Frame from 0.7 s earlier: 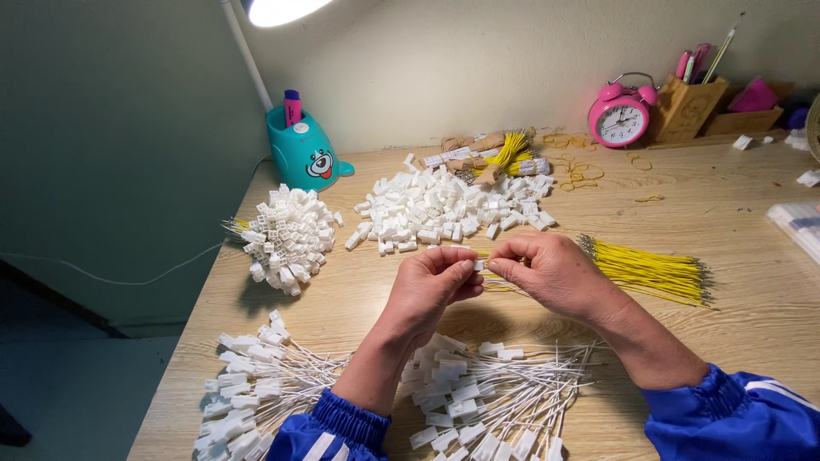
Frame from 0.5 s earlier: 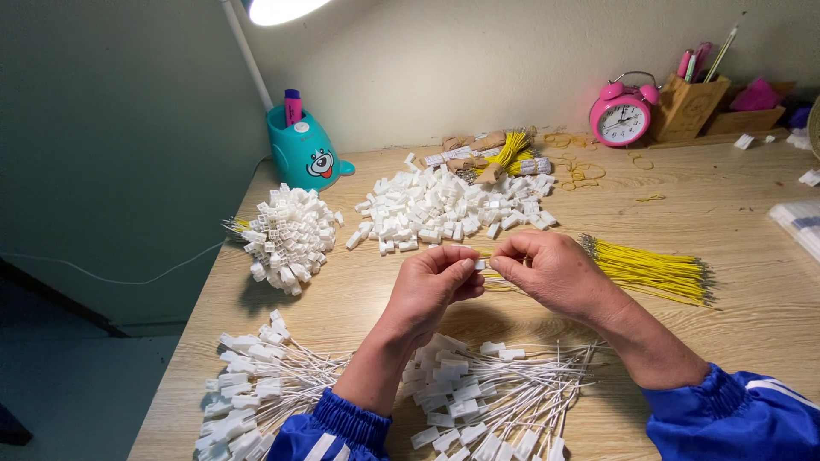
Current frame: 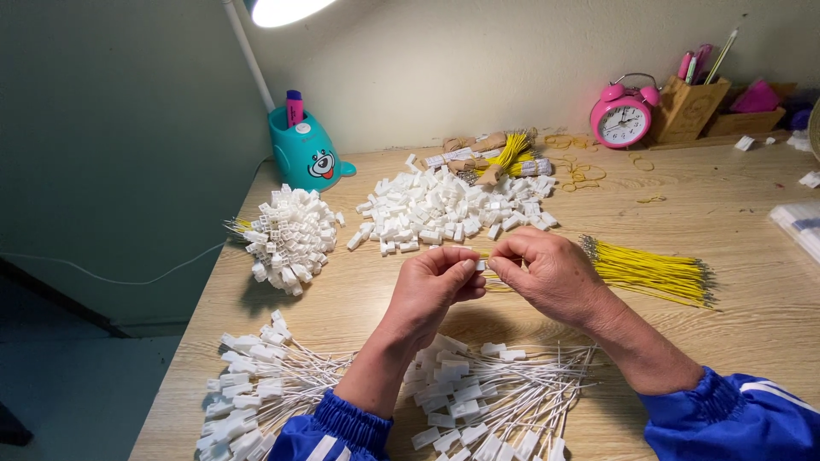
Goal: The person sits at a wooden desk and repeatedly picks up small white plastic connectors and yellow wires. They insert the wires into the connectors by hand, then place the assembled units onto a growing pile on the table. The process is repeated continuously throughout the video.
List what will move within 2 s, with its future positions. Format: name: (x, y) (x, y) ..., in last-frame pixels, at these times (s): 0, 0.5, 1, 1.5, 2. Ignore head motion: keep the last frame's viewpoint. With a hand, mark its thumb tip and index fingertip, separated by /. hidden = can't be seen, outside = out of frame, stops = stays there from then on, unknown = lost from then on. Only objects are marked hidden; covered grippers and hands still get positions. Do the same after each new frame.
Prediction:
left hand: (474, 263)/(478, 256) (473, 263)/(479, 257) (475, 262)/(479, 257) (457, 262)/(465, 247) (450, 259)/(458, 247)
right hand: (487, 260)/(496, 267) (489, 259)/(495, 265) (487, 260)/(495, 267) (493, 256)/(493, 258) (500, 353)/(508, 347)

